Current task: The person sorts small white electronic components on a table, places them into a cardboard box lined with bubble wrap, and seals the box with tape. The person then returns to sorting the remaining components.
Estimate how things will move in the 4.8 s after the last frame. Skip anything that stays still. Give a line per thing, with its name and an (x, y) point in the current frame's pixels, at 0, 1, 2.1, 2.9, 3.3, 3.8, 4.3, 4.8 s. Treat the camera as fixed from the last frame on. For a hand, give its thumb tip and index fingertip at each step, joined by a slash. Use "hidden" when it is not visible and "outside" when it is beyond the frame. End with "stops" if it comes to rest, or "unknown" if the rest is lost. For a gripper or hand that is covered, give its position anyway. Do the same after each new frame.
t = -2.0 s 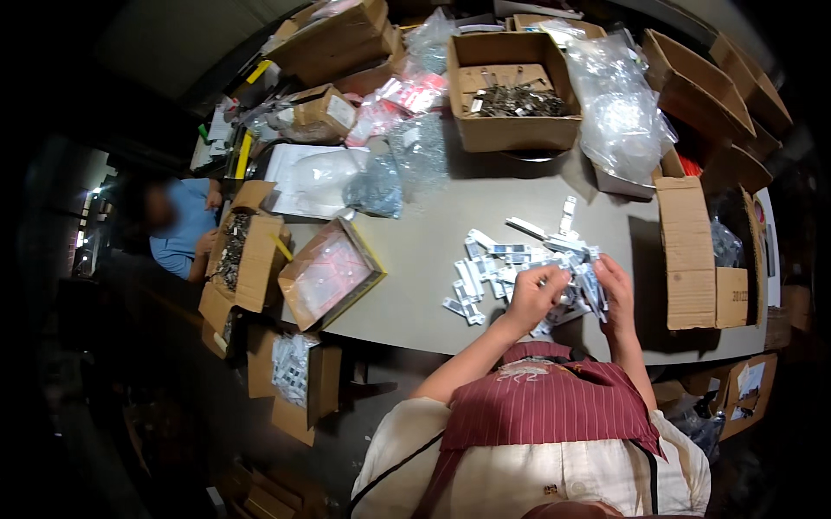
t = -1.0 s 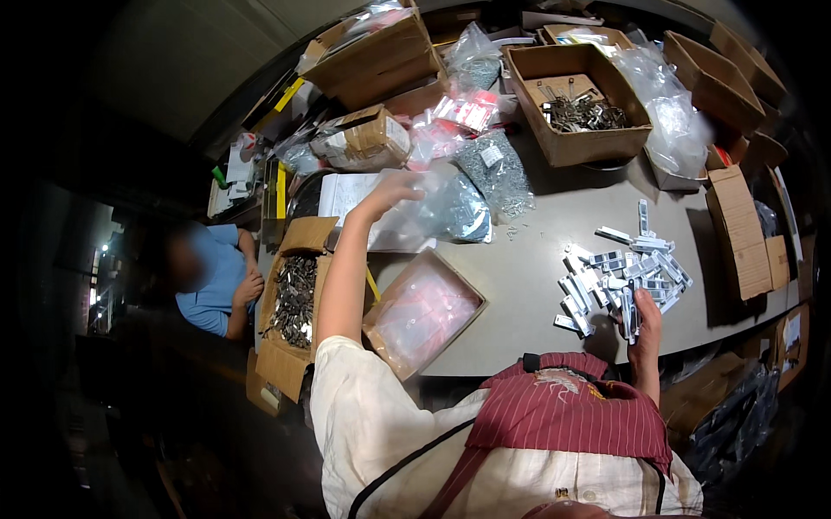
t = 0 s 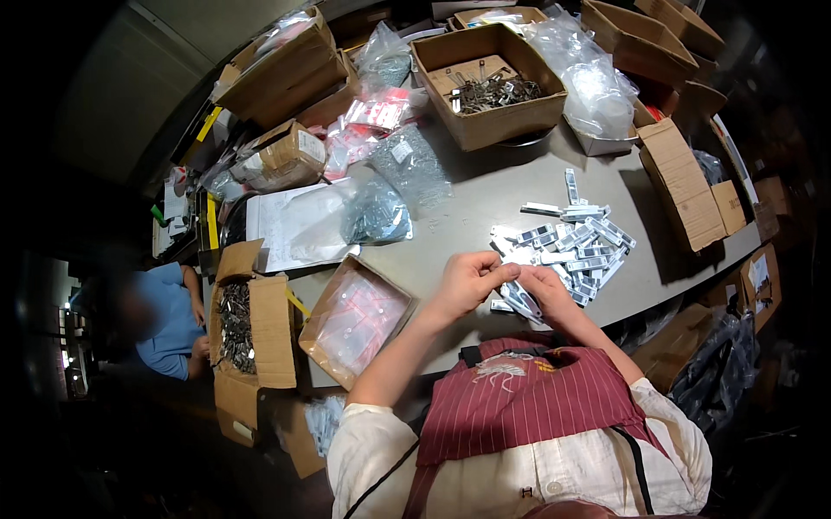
small clear zip bag: hidden hidden hidden hidden (379, 304) (398, 315) (417, 302) (428, 312)
bunch of white rectangular components: (519, 297) (534, 267) (563, 272) (538, 250) hidden hidden hidden hidden
left hand: (514, 268)/(492, 284) (541, 279)/(541, 301) (293, 213)/(298, 202) (378, 292)/(370, 290) (364, 287)/(379, 282) (368, 293)/(372, 286) (424, 312)/(422, 301) (413, 307)/(413, 306)
right hand: (518, 272)/(502, 279) (534, 247)/(527, 257) (568, 251)/(570, 252) (543, 233)/(542, 221) (438, 306)/(432, 253) (407, 321)/(402, 289) (432, 292)/(426, 269) (445, 311)/(445, 302)

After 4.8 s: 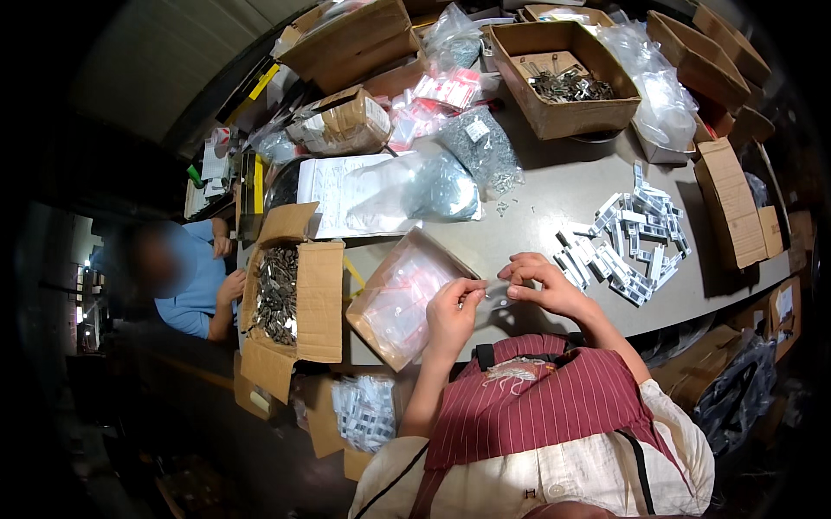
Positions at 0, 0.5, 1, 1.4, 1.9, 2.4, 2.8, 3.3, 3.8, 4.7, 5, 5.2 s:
small clear zip bag: (493, 296) (510, 293) (505, 305) (507, 305) (511, 298) (505, 304) (513, 301) (513, 294) (524, 289) (521, 285) (519, 284) (537, 277)
pair of white rectangular components: hidden hidden hidden hidden hidden hidden hidden hidden hidden (569, 235) (567, 233) (551, 259)
pinch of small screws: hidden hidden hidden hidden hidden (507, 201) (525, 241) (525, 271) (525, 280) hidden hidden hidden
left hand: (479, 289)/(479, 288) (495, 295)/(494, 291) (512, 303)/(500, 296) (512, 309)/(501, 287) (510, 301)/(507, 290) (510, 304)/(505, 294) (519, 303)/(515, 293) (525, 300)/(522, 291) (539, 288)/(535, 277) (534, 295)/(532, 281) (533, 287)/(527, 273) (549, 281)/(540, 262)
right hand: (512, 296)/(510, 288) (519, 286)/(516, 288) (527, 310)/(512, 291) (532, 321)/(512, 306) (525, 266)/(512, 254) (516, 215)/(511, 211) (532, 259)/(533, 248) (527, 272)/(526, 271) (536, 279)/(532, 274) (564, 238)/(577, 232) (559, 232)/(575, 235) (549, 247)/(567, 250)

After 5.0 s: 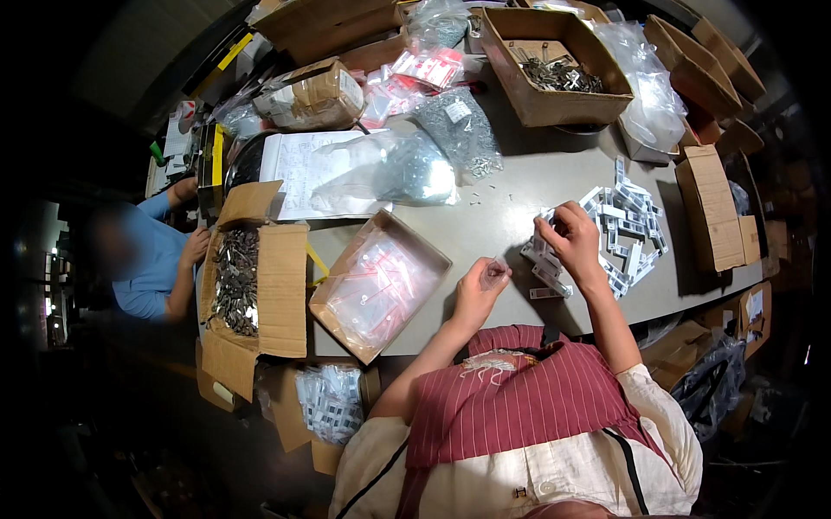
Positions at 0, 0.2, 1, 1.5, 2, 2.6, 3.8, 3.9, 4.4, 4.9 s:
small clear zip bag: (493, 274) (513, 268) (505, 285) (513, 307) (515, 302) (500, 313) (497, 297) (500, 292) (510, 266) (507, 267)
pair of white rectangular components: (548, 224) (531, 251) (532, 281) (527, 265) (524, 278) (513, 275) (499, 302) (500, 297) (512, 273) (507, 271)
left hand: (509, 278)/(502, 263) (526, 272)/(518, 252) (528, 288)/(529, 281) (540, 312)/(546, 294) (535, 308)/(542, 291) (522, 286)/(546, 283) (513, 292)/(533, 261) (513, 292)/(529, 263) (516, 288)/(521, 264) (498, 261)/(503, 249)
right hand: (540, 223)/(556, 227) (529, 238)/(548, 242) (529, 267)/(528, 261) (538, 259)/(540, 241) (536, 275)/(536, 259) (520, 251)/(514, 235) (523, 283)/(515, 268) (524, 275)/(519, 264) (535, 253)/(532, 240) (533, 266)/(536, 259)

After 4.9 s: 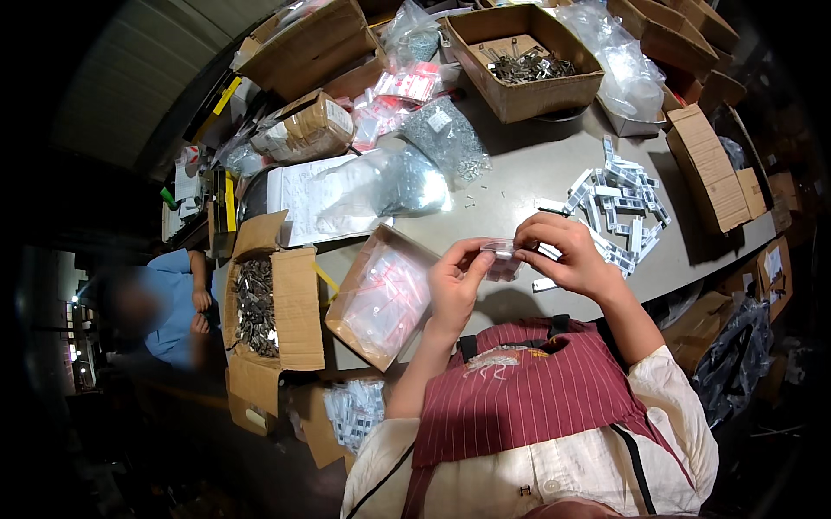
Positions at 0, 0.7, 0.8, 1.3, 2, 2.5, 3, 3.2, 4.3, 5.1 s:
small clear zip bag: (501, 259) (502, 269) (501, 266) (501, 261) (476, 281) (375, 365) (365, 399) hidden hidden hidden
pair of white rectangular components: (503, 263) (502, 272) (501, 269) (501, 267) (478, 283) (378, 362) (366, 399) hidden hidden hidden
left hand: (490, 255)/(494, 243) (508, 275)/(501, 259) (506, 272)/(500, 259) (485, 252)/(483, 247) (463, 271)/(459, 269) (348, 366)/(350, 366) (340, 397)/(340, 396) (379, 330)/(372, 324) (423, 289)/(430, 275) (443, 284)/(445, 284)
right hand: (523, 254)/(525, 246) (520, 259)/(524, 247) (519, 258)/(523, 246) (519, 258)/(521, 245) (499, 280)/(502, 267) (472, 302)/(475, 289) (498, 286)/(492, 275) (497, 284)/(488, 275) (462, 276)/(458, 271) (479, 294)/(473, 284)

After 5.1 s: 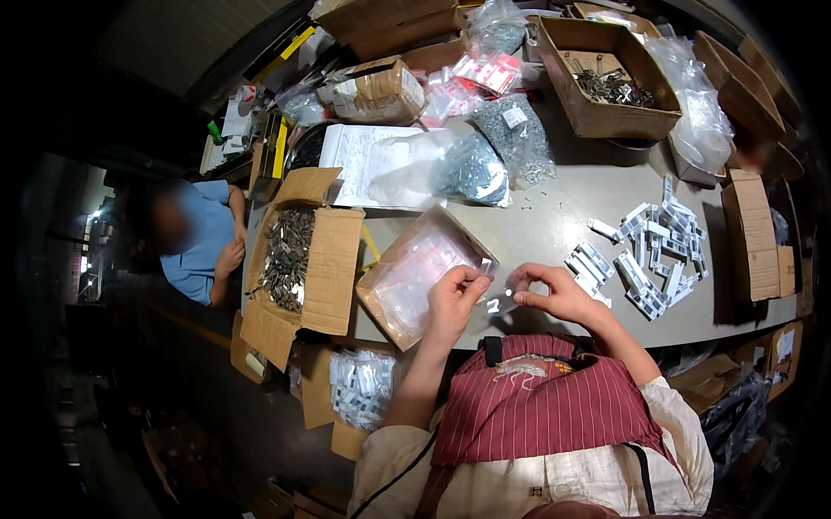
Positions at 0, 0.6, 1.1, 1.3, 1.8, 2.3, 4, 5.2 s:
small clear zip bag: (500, 296) (515, 307) (517, 295) (509, 288) (536, 300) (536, 274) (532, 281) (544, 278)
pinch of small screws: hidden hidden hidden hidden (529, 206) (552, 230) hidden hidden
left hand: (486, 279)/(487, 280) (512, 293)/(496, 294) (515, 292)/(515, 274) (512, 291)/(512, 273) (542, 307)/(542, 287) (549, 284)/(542, 267) (546, 288)/(541, 275) (558, 283)/(553, 272)
right hand: (518, 298)/(513, 287) (535, 302)/(525, 274) (544, 328)/(517, 303) (541, 254)/(532, 234) (531, 222)/(529, 215) (552, 236)/(550, 230) (596, 242)/(606, 231) (593, 251)/(602, 243)

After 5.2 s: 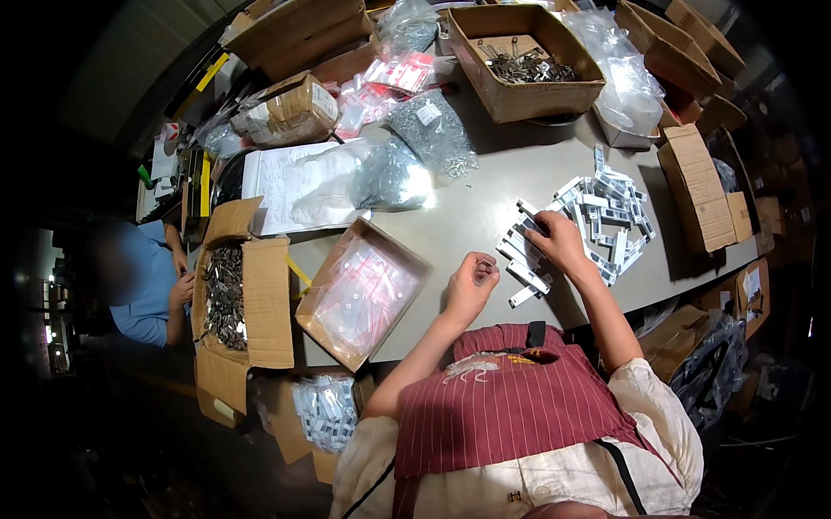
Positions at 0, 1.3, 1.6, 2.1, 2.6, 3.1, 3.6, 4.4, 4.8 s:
small clear zip bag: (483, 271) (481, 268) (472, 257) (501, 275) (504, 284) (526, 301) (516, 307) (477, 330) (491, 282)
pair of white rectangular components: (532, 226) (514, 266) (538, 247) (529, 271) (532, 277) (533, 262) (525, 276) (477, 334) (491, 314)
left hand: (498, 274)/(491, 263) (502, 267)/(491, 259) (487, 258)/(478, 249) (525, 282)/(513, 270) (524, 290)/(513, 279) (551, 309)/(551, 291) (543, 297)/(546, 277) (510, 314)/(518, 293) (496, 265)/(491, 256)
right hand: (529, 234)/(537, 225) (510, 265)/(524, 260) (535, 241)/(546, 240) (534, 264)/(532, 251) (530, 266)/(527, 258) (544, 250)/(536, 232) (530, 273)/(526, 263) (502, 313)/(488, 289) (509, 255)/(505, 251)

